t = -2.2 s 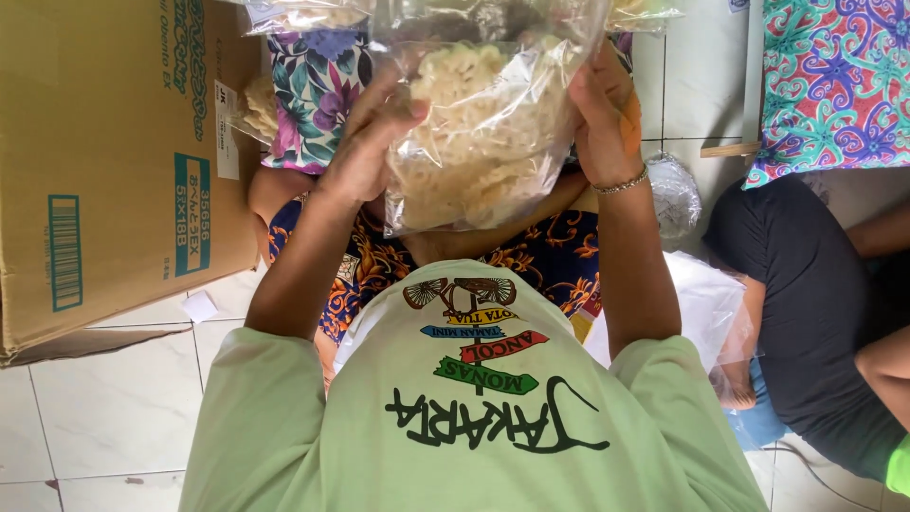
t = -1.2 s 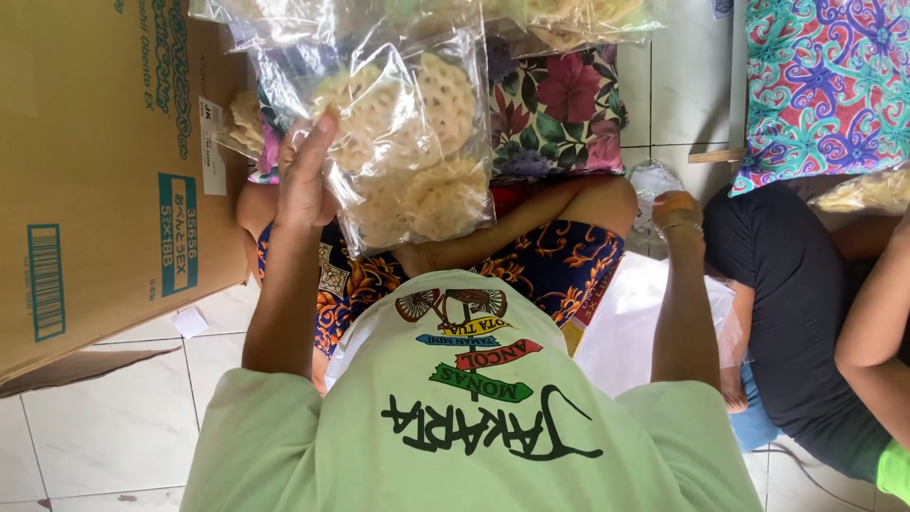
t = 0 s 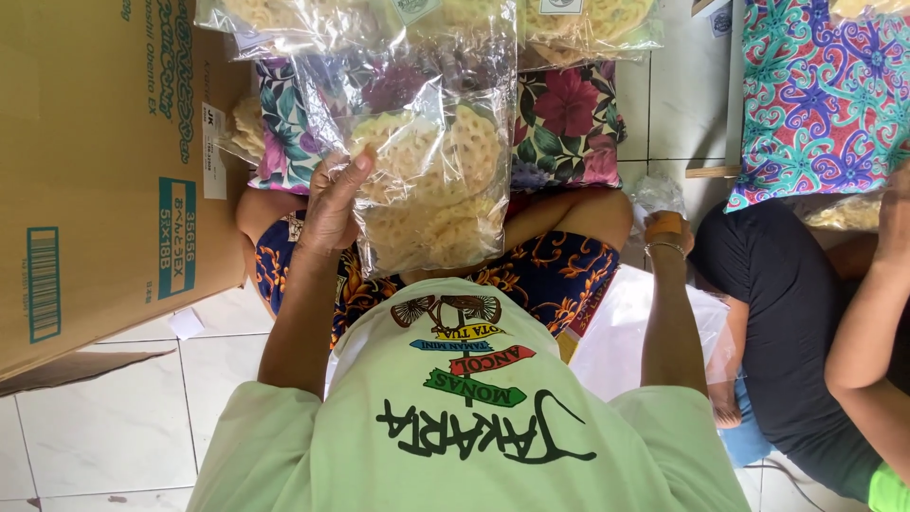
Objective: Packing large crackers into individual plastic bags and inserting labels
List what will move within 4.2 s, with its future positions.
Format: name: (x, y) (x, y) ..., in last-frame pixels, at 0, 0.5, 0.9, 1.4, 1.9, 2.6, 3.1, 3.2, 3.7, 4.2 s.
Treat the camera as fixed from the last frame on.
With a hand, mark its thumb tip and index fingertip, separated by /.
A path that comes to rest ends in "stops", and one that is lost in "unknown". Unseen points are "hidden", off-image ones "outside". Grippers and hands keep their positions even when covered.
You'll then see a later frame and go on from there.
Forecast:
clear plastic bag filled with crackers: (424, 164) (449, 182) (482, 199) (479, 201) (477, 201) (476, 201) (477, 201) (478, 200) (478, 201) (477, 192)
square white paper label with logo: hidden (674, 111) (597, 53) (566, 73) (563, 67) (568, 42) (548, 71) (555, 59) (564, 60) (544, 31)
left hand: (366, 152)/(349, 160) (396, 179)/(388, 180) (439, 204)/(447, 190) (432, 209)/(444, 186) (432, 212)/(442, 183) (430, 211)/(440, 188) (429, 211)/(438, 185) (429, 212)/(438, 186) (430, 212)/(439, 186) (428, 202)/(434, 186)
right hand: (648, 220)/(651, 217) (683, 135)/(690, 118) (619, 63)/(633, 39) (581, 70)/(595, 71) (577, 67)/(585, 65) (583, 45)/(603, 34) (570, 62)/(587, 54) (566, 69)/(585, 78) (556, 103)/(576, 111) (559, 65)/(568, 43)

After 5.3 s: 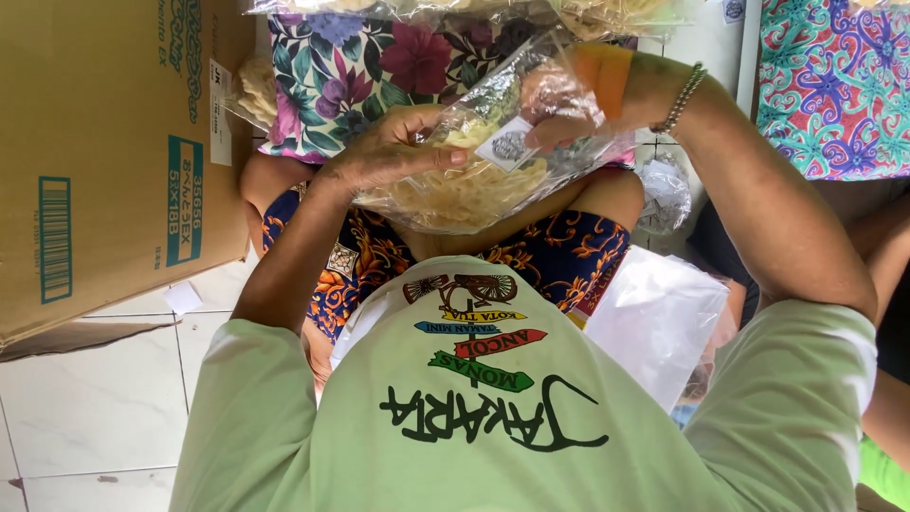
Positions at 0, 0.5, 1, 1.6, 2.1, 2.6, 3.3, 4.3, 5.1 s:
clear plastic bag filled with crackers: (476, 159) (482, 168) (458, 120) (497, 62) (499, 62) (491, 103) (463, 141) stops
square white paper label with logo: (509, 145) (487, 176) (443, 122) (473, 84) (463, 90) hidden hidden hidden hidden
left hand: (458, 160)/(464, 144) (467, 168)/(483, 135) (405, 116)/(403, 95) (423, 38)/(440, 12) (390, 24)/(423, 43) (399, 104)/(408, 131) (387, 193)/(389, 199) (389, 198)/(382, 177) (392, 202)/(390, 180)
right hand: (537, 145)/(536, 119) (510, 168)/(513, 158) unknown

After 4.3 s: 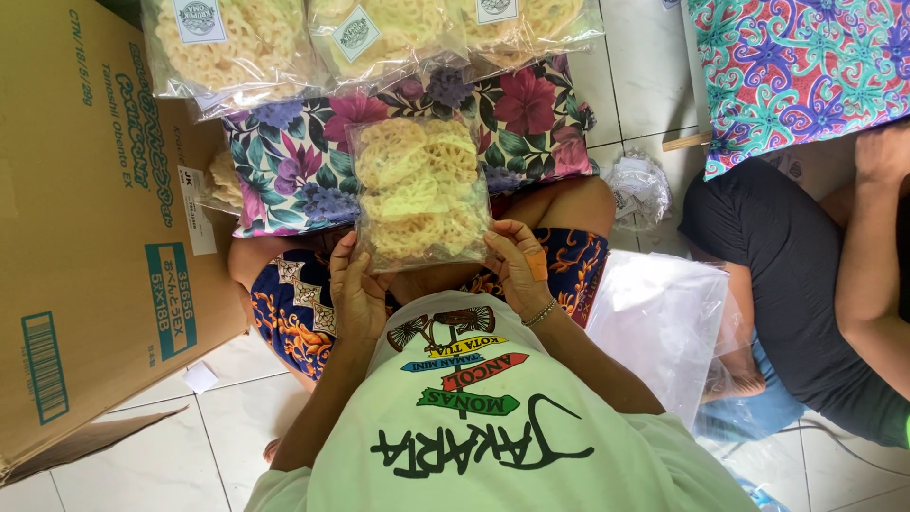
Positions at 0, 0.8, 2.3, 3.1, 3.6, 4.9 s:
clear plastic bag filled with crackers: (421, 192) (423, 192) (330, 252) (375, 227) (423, 211) outside
square white paper label with logo: hidden hidden (396, 185) (389, 180) (419, 171) hidden
left hand: (361, 254)/(352, 236) (364, 257)/(361, 236) (368, 203)/(344, 143) (379, 199)/(348, 161) (391, 205)/(381, 202) (326, 152)/(323, 136)
right hand: (489, 232)/(498, 228) (491, 232)/(500, 228) (491, 143)/(492, 139) (475, 194)/(484, 180) (512, 152)/(520, 141) outside

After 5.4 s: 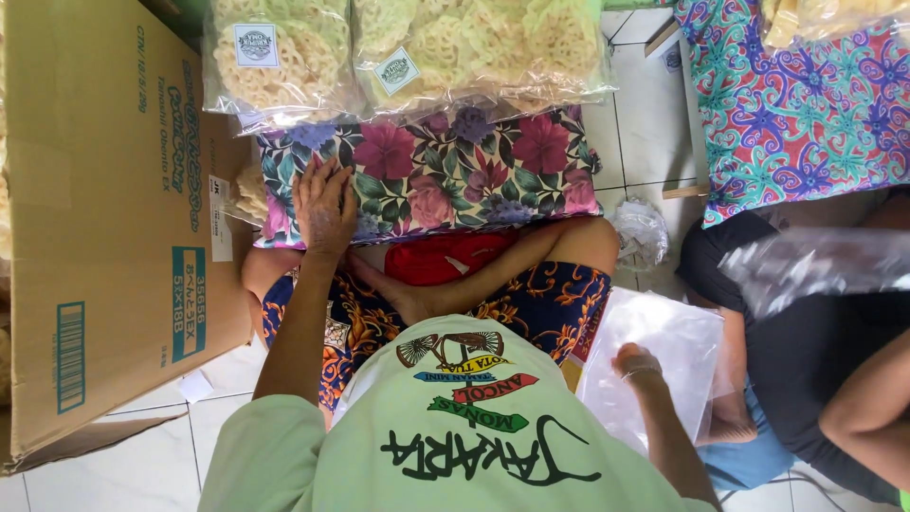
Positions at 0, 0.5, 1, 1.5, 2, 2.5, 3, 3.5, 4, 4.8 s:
clear flat plastic bag: (657, 363) (653, 364) (649, 381) (554, 219) (444, 187) (396, 186) (400, 189) (403, 188) (393, 194) (401, 184)
left hand: (352, 183)/(352, 165) (353, 186)/(353, 169) (358, 189)/(358, 171) (474, 262)/(470, 172) (356, 182)/(358, 146) (315, 199)/(313, 190) (377, 201)/(356, 176) (419, 181)/(424, 173) (402, 178)/(411, 169) (386, 200)/(399, 185)
right hand: (608, 359)/(622, 361) (656, 331)/(654, 342) (659, 345)/(671, 349) (566, 178)/(579, 178) (555, 179)/(586, 141) (509, 180)/(518, 166) (485, 173)/(490, 165) (488, 176)/(488, 171) (511, 175)/(530, 124) (499, 192)/(494, 192)

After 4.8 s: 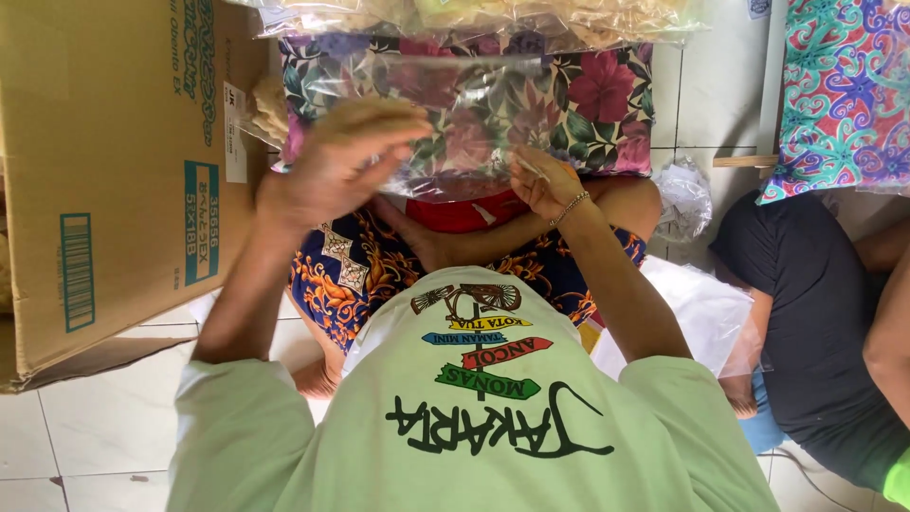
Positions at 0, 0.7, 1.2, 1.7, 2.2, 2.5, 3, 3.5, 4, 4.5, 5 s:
clear flat plastic bag: (419, 125) (426, 119) (376, 160) (376, 160) (376, 160) (376, 160) (421, 152) (422, 154) (425, 151) (445, 165) (472, 162)
small bunch of lacy crackers in plastic wrap: hidden hidden hidden hidden outside (362, 115) (655, 146) (581, 140) (571, 139) (498, 145) (439, 128)
left hand: (404, 143)/(420, 127) (419, 127)/(419, 98) outside (6, 45)/outside outside (325, 123)/(345, 133) (471, 153)/(468, 114) (465, 137)/(467, 121) (457, 127)/(459, 121) (486, 154)/(488, 150) (523, 172)/(528, 165)
right hand: (526, 146)/(520, 146) (533, 146)/(537, 139) (552, 149)/(576, 116) (585, 153)/(605, 128) (531, 118)/(561, 83) (421, 218)/(433, 140) (661, 165)/(672, 153) (591, 155)/(606, 137) (579, 160)/(593, 143) (538, 164)/(536, 130) (516, 142)/(509, 119)

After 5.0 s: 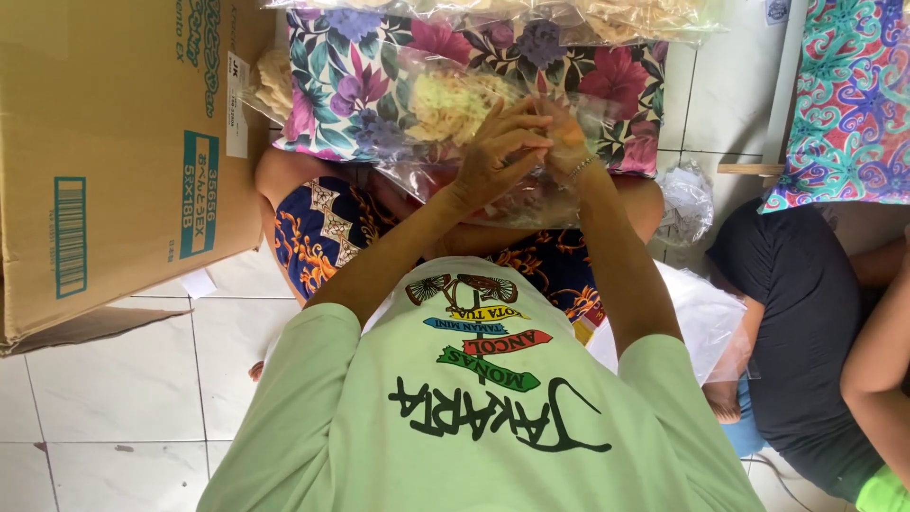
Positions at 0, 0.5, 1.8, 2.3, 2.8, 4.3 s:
clear flat plastic bag: (491, 142) (491, 133) (494, 121) (486, 123) stops
small bunch of lacy crackers in plastic wrap: (455, 107) (459, 87) (444, 86) stops
bunch of round lacy crackers in plastic wrap: hidden hidden hidden (29, 50) hidden (711, 107)
left hand: (543, 156)/(549, 149) (456, 107)/(462, 75) unknown
right hand: (532, 127)/(527, 103) (512, 103)/(514, 85) (559, 102)/(546, 83) (635, 146)/(631, 119) (629, 110)/(663, 67) (735, 144)/(769, 121)

